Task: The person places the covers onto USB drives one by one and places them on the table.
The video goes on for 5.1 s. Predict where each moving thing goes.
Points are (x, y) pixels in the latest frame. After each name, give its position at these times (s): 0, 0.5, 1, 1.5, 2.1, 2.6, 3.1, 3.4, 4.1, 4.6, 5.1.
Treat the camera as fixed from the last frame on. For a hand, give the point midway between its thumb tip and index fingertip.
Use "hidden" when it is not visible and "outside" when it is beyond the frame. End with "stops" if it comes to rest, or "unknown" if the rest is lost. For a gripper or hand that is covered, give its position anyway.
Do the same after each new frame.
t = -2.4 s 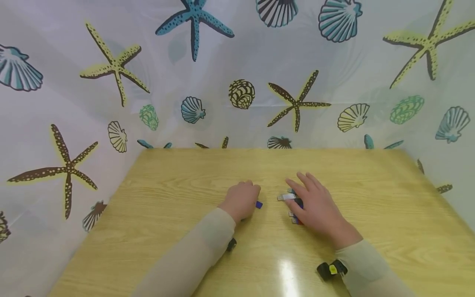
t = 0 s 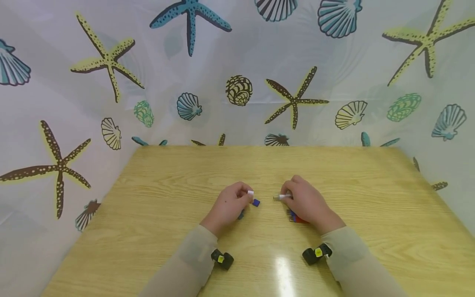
white USB drive: (284, 196) (277, 192) (268, 196) (268, 195) (264, 197) (264, 199) (264, 197) (265, 195) (272, 200) stops
white USB cap: (250, 192) (251, 193) (252, 194) (254, 195) (254, 195) (256, 198) (256, 195) (258, 195) (266, 199) stops
left hand: (254, 192) (254, 192) (256, 194) (257, 196) (258, 196) (258, 197) (259, 195) (256, 192) (253, 192) (256, 196) (258, 201)
right hand: (281, 195) (275, 191) (266, 194) (266, 194) (265, 194) (265, 196) (264, 194) (266, 193) (273, 197) (276, 192) (280, 187)

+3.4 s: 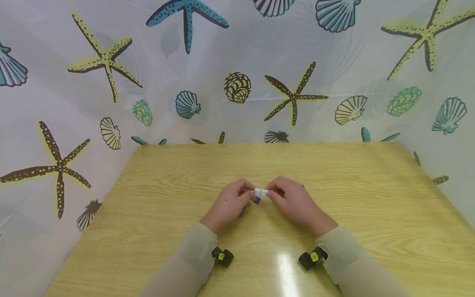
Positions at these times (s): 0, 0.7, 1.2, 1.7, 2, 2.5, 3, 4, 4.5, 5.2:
white USB drive: (265, 192) (272, 197) stops
dark blue USB drive: hidden hidden hidden hidden hidden hidden (297, 204) (297, 202) (297, 195) (272, 193)
dark blue USB cap: (257, 200) (257, 200) (257, 200) (258, 201) (253, 206) (250, 210) (254, 201) (252, 198) stops
left hand: (256, 190) (253, 190) (256, 194) (258, 198) (255, 204) (254, 204) (257, 200) (256, 198) (256, 198) (259, 195)
right hand: (266, 190) (274, 195) (276, 189) (280, 184) (280, 184) (280, 182) (286, 177) (296, 197) (294, 194) (272, 192)

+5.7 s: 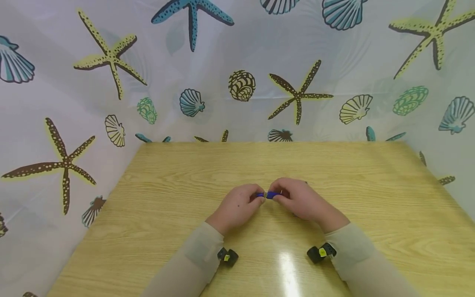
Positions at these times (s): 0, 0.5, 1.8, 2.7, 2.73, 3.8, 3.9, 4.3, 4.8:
dark blue USB drive: (273, 195) (271, 198) (271, 191) (271, 194) (271, 194) (275, 206) stops
dark blue USB cap: (260, 195) (263, 197) (263, 188) (263, 192) (263, 192) (265, 203) stops
left hand: (265, 196) (266, 197) (264, 190) (263, 196) (262, 195) (248, 194) (248, 193) (248, 201) (249, 195)
right hand: (270, 193) (270, 196) (272, 191) (271, 194) (271, 194) (278, 192) stops

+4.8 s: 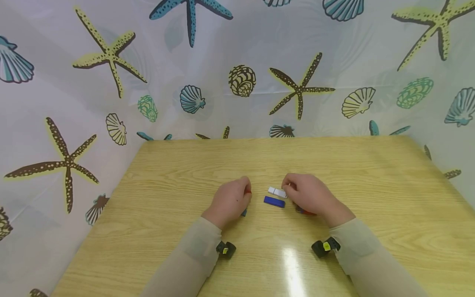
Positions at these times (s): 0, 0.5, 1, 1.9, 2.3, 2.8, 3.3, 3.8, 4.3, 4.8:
bright blue USB drive: hidden hidden hidden (300, 200) (296, 196) (288, 190) (279, 193) (278, 195) (276, 197) (272, 198)
red USB cap: (249, 195) (247, 189) (248, 190) (251, 191) (252, 190) (256, 190) (263, 195) (263, 196) stops
left hand: (251, 192) (250, 188) (250, 189) (253, 191) (254, 191) (259, 190) (266, 195) (267, 194) (270, 196) (271, 197)
right hand: (282, 187) (283, 192) (286, 198) (293, 201) (290, 197) (279, 189) (275, 191) (274, 193) (271, 196) (271, 197)

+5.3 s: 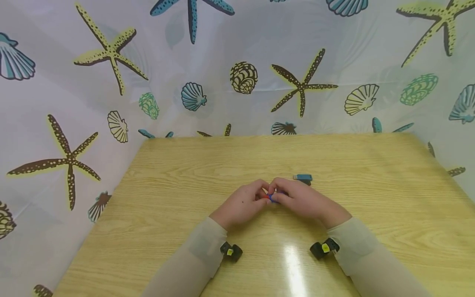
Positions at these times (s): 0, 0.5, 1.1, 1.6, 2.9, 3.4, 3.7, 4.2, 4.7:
bright blue USB drive: (272, 197) (271, 197) (273, 194) (274, 191) (297, 192) stops
red USB drive: (316, 213) (316, 213) (316, 213) (316, 213) (316, 213) (309, 211) (297, 203) (278, 191) (275, 190)
red USB cap: (266, 196) (265, 196) (264, 192) (264, 189) (259, 182) (261, 187) (265, 190) stops
left hand: (271, 194) (270, 192) (276, 194) (271, 186) (262, 182) (265, 185) (269, 188) stops
right hand: (270, 193) (269, 194) (269, 195) (270, 187) (298, 183) (307, 206) (284, 195) (276, 190) (275, 186)

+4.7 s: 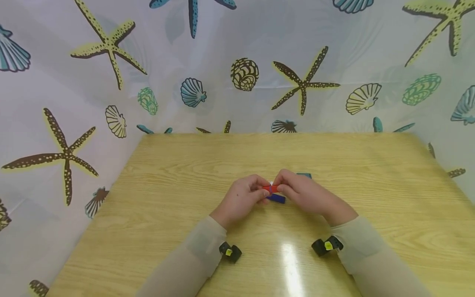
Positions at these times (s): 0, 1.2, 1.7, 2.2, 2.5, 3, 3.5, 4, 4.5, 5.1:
bright blue USB drive: (296, 192) (296, 192) (296, 192) (296, 191) (296, 192) (297, 191) (296, 191) (287, 188) (275, 189) (274, 190)
bright blue USB cap: hidden (244, 202) (244, 202) (245, 201) (244, 199) (244, 193) (250, 188) (257, 184) (263, 188) (264, 188)
red USB drive: (274, 189) (300, 200) (302, 203) (302, 203) (302, 203) (302, 203) (302, 203) (302, 203) hidden hidden
red USB cap: (266, 188) (294, 202) stops
left hand: (270, 188) (252, 179) (248, 193) (246, 197) (245, 196) (246, 191) (253, 186) (261, 183) (266, 187) (269, 186)
right hand: (275, 185) (298, 193) (298, 186) (297, 184) (295, 185) (295, 186) (296, 189) (289, 186) (276, 189) (275, 189)

